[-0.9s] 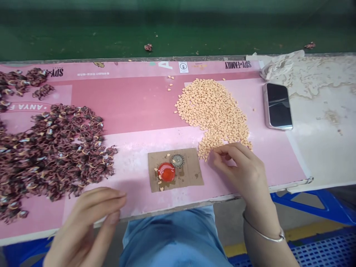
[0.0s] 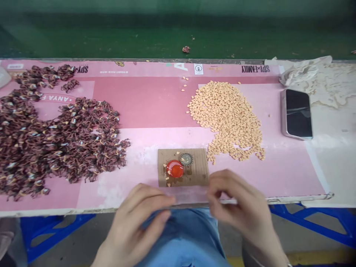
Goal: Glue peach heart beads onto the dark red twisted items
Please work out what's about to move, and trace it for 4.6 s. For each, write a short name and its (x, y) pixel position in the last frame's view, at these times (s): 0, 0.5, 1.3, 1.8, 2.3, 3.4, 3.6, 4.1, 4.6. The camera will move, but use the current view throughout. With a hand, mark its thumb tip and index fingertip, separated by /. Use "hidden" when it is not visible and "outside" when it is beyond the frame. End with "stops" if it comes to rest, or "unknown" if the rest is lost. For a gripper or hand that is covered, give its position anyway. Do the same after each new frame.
dark red twisted item: hidden hidden hidden (106, 166) hidden (161, 184) (169, 174) (159, 40) (155, 56)
peach heart bead: hidden (173, 206) (190, 174) (185, 170) (187, 175) (174, 178) (171, 179) hidden hidden
left hand: (157, 204)/(169, 204) (174, 203)/(172, 211) (113, 167)/(114, 158) (109, 169)/(107, 166) unknown
right hand: (212, 183)/(210, 196) (181, 202)/(177, 208) (193, 175)/(191, 181) (190, 169)/(186, 175) (191, 174)/(187, 182) unknown

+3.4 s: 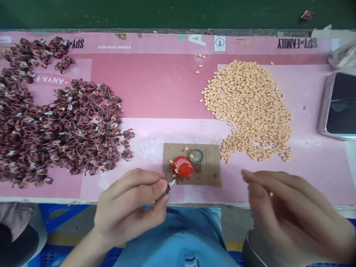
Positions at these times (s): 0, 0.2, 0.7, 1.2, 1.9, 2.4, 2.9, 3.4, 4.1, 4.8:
dark red twisted item: (169, 187) (180, 177) outside (165, 24) (203, 15) stops
peach heart bead: hidden hidden hidden hidden (228, 188) (181, 209) (178, 205) (195, 170) (195, 168) (180, 210)
left hand: (162, 185)/(167, 195) (165, 179)/(170, 187) outside/(152, 6) (166, 20)/(155, 26) (193, 157)/(192, 162) (177, 203)/(182, 215) (168, 203)/(178, 203) (122, 165)/(141, 158) (122, 171)/(126, 169) (154, 197)/(167, 198)

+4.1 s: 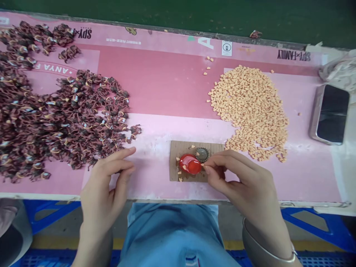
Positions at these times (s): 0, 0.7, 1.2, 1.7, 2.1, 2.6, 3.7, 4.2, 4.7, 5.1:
dark red twisted item: hidden hidden hidden hidden hidden (256, 157) outside stops
dark red twisted item: hidden hidden hidden hidden hidden hidden hidden hidden (119, 153) (132, 178)
peach heart bead: (202, 165) (194, 204) (186, 211) (193, 211) (194, 192) hidden hidden hidden hidden hidden
left hand: (127, 167)/(132, 164) (166, 192)/(180, 192) (179, 208)/(174, 178) (185, 211)/(183, 189) (187, 197)/(185, 184) (200, 187)/(200, 173) (125, 96)/(124, 97) (108, 98)/(107, 89) (105, 160)/(114, 150) (120, 178)/(132, 175)
right hand: (210, 163)/(206, 172) (198, 190)/(196, 209) (192, 191)/(189, 209) (200, 195)/(193, 210) (215, 194)/(196, 190) (223, 187)/(235, 216) (277, 185)/(275, 183) (240, 164)/(238, 168) (233, 155)/(227, 158) (249, 172)/(249, 169)

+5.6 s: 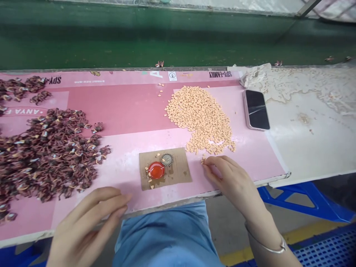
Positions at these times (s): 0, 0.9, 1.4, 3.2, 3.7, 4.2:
dark red twisted item: hidden hidden hidden hidden (108, 58) (117, 60)
peach heart bead: (203, 160) (162, 203) (160, 193) hidden hidden hidden
left hand: (114, 207)/(125, 205) (153, 197)/(162, 208) (148, 194)/(155, 195) unknown
right hand: (207, 165)/(205, 167) (166, 202)/(171, 224) (166, 189)/(179, 202) (207, 166)/(213, 169) (202, 162)/(199, 163) (193, 171)/(208, 189)

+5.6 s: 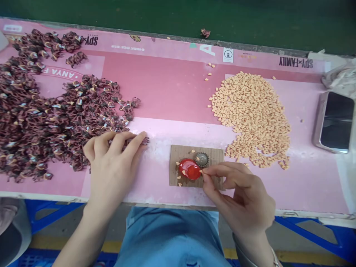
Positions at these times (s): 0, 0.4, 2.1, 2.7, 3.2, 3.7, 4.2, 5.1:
dark red twisted item: (145, 140) (148, 156) (139, 11) (177, 4) stops
dark red twisted item: hidden hidden hidden hidden hidden hidden (108, 169) (144, 208)
peach heart bead: hidden hidden hidden hidden hidden (181, 212) (205, 178) (201, 171)
left hand: (141, 147)/(147, 135) (141, 163)/(151, 157) (141, 10)/(124, 11) (160, 46)/(158, 35) (200, 225)/(196, 237) (175, 207)/(186, 217) (115, 168)/(117, 161) (160, 208)/(158, 192)
right hand: (207, 173)/(221, 194) (210, 173)/(222, 197) (258, 172)/(264, 174) (260, 176)/(267, 186) (192, 213)/(205, 251) (192, 207)/(200, 237) (210, 183)/(225, 201) (208, 173)/(218, 200)

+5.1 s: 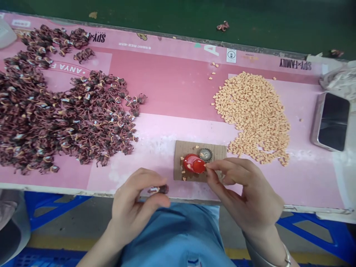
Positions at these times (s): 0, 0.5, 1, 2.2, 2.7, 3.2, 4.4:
dark red twisted item: (160, 190) (184, 196) (196, 200) (220, 3) stops
peach heart bead: (205, 165) (210, 184) (195, 197) hidden hidden hidden hidden
peach heart bead: hidden hidden hidden (247, 161) (247, 161) (245, 162) (195, 196)
left hand: (168, 197)/(165, 183) (180, 194)/(187, 185) (188, 196)/(192, 192) (139, 62)/(128, 76) (138, 98)/(136, 96) unknown
right hand: (212, 166)/(222, 191) (215, 182)/(242, 225) (204, 191)/(230, 228) (287, 166)/(298, 166) (260, 167)/(263, 164) (252, 163)/(252, 163) (203, 190)/(219, 218)

